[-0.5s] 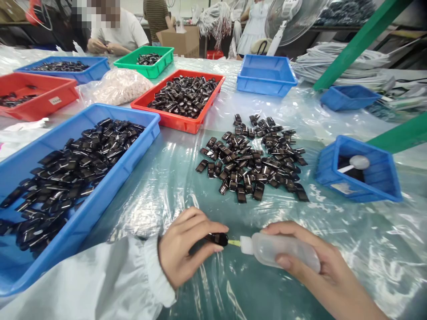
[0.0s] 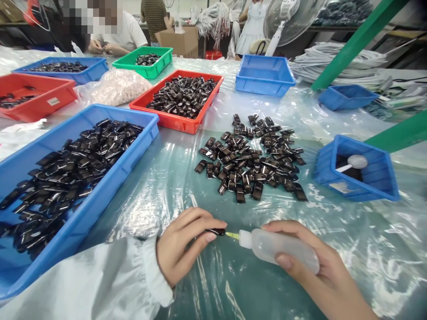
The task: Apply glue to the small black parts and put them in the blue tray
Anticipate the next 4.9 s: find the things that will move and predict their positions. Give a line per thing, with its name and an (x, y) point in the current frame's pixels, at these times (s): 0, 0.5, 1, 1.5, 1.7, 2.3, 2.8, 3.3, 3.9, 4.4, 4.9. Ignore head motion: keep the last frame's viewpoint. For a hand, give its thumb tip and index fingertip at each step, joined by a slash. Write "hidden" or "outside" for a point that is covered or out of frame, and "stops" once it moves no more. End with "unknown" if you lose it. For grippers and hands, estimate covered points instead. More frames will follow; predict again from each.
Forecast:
translucent glue bottle with yellow nozzle: (279, 249) (279, 250) (280, 250) (281, 251) (283, 230) (280, 214) stops
small glossy black part: (216, 232) (215, 232) (215, 232) (216, 234) (194, 203) (186, 194) (194, 204) (208, 230) hidden hidden hidden
left hand: (210, 232)/(229, 226) (216, 236)/(226, 224) (216, 238)/(225, 224) (215, 236)/(225, 226) (196, 208)/(202, 197) (188, 198)/(192, 188) (196, 208)/(200, 197) (209, 233)/(220, 222) (198, 220)/(213, 211) (204, 171)/(200, 161) (206, 200)/(209, 200)
right hand: (271, 243)/(264, 233) (269, 247)/(264, 235) (274, 248)/(264, 236) (272, 247)/(266, 235) (279, 225)/(266, 205) (269, 246)/(264, 230) (207, 236)/(198, 242) (224, 233)/(225, 235) (233, 238)/(229, 239) (309, 222)/(329, 201) (266, 215)/(265, 205)

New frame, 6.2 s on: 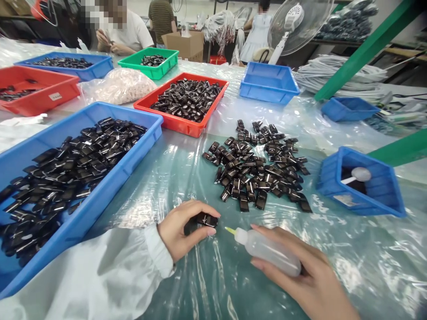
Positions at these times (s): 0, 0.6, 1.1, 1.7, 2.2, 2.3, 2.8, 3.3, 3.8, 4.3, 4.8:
translucent glue bottle with yellow nozzle: (268, 251) (272, 256) (273, 261) (274, 262) (275, 263) (275, 263) (280, 258) (280, 259) (279, 259) (282, 246) (288, 215)
small glossy black part: (207, 220) (206, 234) (206, 236) (208, 242) (209, 242) (210, 242) (213, 232) (214, 234) (214, 233) (209, 213) (195, 194)
left hand: (215, 226)/(219, 218) (222, 244)/(226, 232) (223, 246)/(227, 234) (223, 253)/(230, 242) (225, 254)/(230, 234) (226, 254)/(229, 236) (214, 234)/(229, 221) (215, 235)/(228, 225) (215, 236)/(228, 224) (206, 215)/(218, 207) (194, 198)/(201, 190)
right hand: (255, 257)/(252, 231) (260, 257)/(255, 236) (259, 263)/(253, 240) (260, 264)/(251, 246) (261, 269)/(254, 244) (262, 272)/(255, 244) (268, 266)/(262, 238) (267, 263)/(259, 238) (269, 268)/(262, 238) (272, 247)/(267, 227) (288, 228)/(309, 216)

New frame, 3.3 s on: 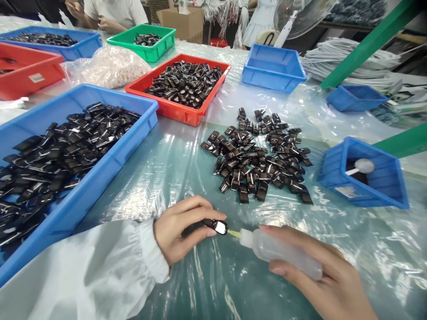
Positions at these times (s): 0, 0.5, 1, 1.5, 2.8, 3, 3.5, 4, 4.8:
translucent glue bottle with yellow nozzle: (281, 252) (280, 252) (283, 238) (290, 207) (293, 208) stops
small glossy black part: (211, 226) (211, 225) (207, 204) (192, 186) (202, 199) (207, 207) (212, 218) (217, 230) (110, 189)
left hand: (213, 227)/(226, 216) (213, 228)/(226, 216) (204, 207)/(216, 198) (191, 189)/(198, 181) (202, 204)/(211, 196) (204, 211)/(214, 201) (209, 222)/(221, 210) (216, 234)/(224, 219) (94, 217)/(97, 181)
right hand: (266, 255)/(259, 230) (268, 260)/(262, 231) (271, 238)/(267, 218) (289, 220)/(312, 208) (233, 203)/(224, 203) (236, 202)/(225, 204) (225, 218)/(227, 221) (227, 230)/(228, 225) (284, 298)/(298, 312)

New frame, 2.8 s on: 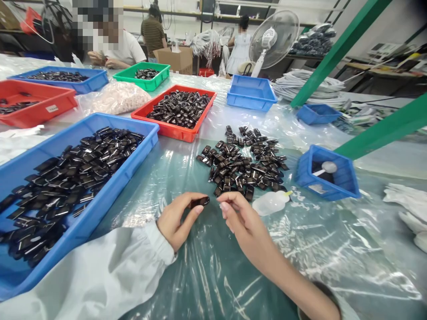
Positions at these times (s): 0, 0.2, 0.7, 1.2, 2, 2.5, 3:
translucent glue bottle with yellow nozzle: (271, 203) (271, 203) (271, 203) (271, 203) (271, 203) (271, 204) (261, 213)
small glossy black part: (200, 202) (205, 208) (209, 215) (213, 222) (142, 186) hidden hidden
small glossy black part: (202, 159) (202, 159) (202, 159) (202, 159) (202, 159) (202, 159) (194, 191)
left hand: (201, 206)/(207, 199) (203, 211)/(210, 203) (207, 219)/(216, 209) (212, 226)/(218, 215) (131, 206)/(137, 181) (196, 170)/(202, 152) (199, 189)/(203, 189)
right hand: (225, 203)/(218, 204) (227, 201)/(219, 204) (219, 213)/(220, 216) (220, 221)/(222, 219) (257, 253)/(258, 248) (265, 207)/(266, 191) (258, 218)/(253, 199)

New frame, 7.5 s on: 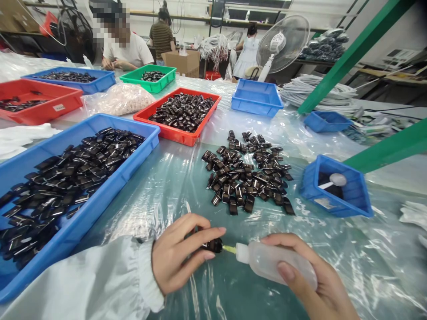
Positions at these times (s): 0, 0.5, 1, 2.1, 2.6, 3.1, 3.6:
translucent glue bottle with yellow nozzle: (277, 264) (277, 263) (281, 226) (270, 218) stops
small glossy black part: (212, 244) (214, 250) (192, 211) (202, 222) (213, 248) (216, 256) hidden
left hand: (210, 250)/(225, 229) (211, 253)/(228, 236) (193, 215)/(203, 205) (201, 226)/(213, 217) (212, 252)/(228, 240) (214, 262)/(228, 250) (148, 178)/(141, 144)
right hand: (277, 253)/(263, 247) (276, 251)/(262, 248) (286, 225)/(273, 211) (226, 237)/(220, 239) (223, 250)/(227, 255) (220, 259)/(228, 258) unknown

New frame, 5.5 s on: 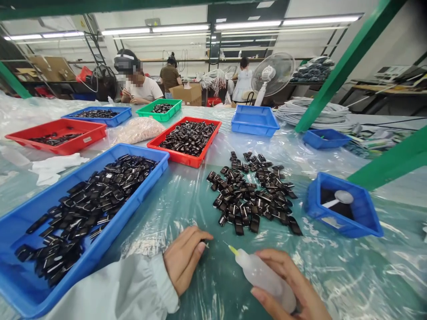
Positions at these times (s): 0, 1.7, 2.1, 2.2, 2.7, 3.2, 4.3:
translucent glue bottle with yellow nozzle: (265, 279) hidden hidden hidden (265, 288) stops
small glossy black part: (204, 243) (203, 265) (203, 264) (203, 263) (205, 254) (208, 262) (208, 263)
left hand: (204, 243)/(214, 240) (217, 277)/(219, 264) (216, 275)/(218, 262) (215, 274)/(218, 261) (209, 259)/(217, 249) (212, 268)/(219, 259) (211, 267)/(220, 261)

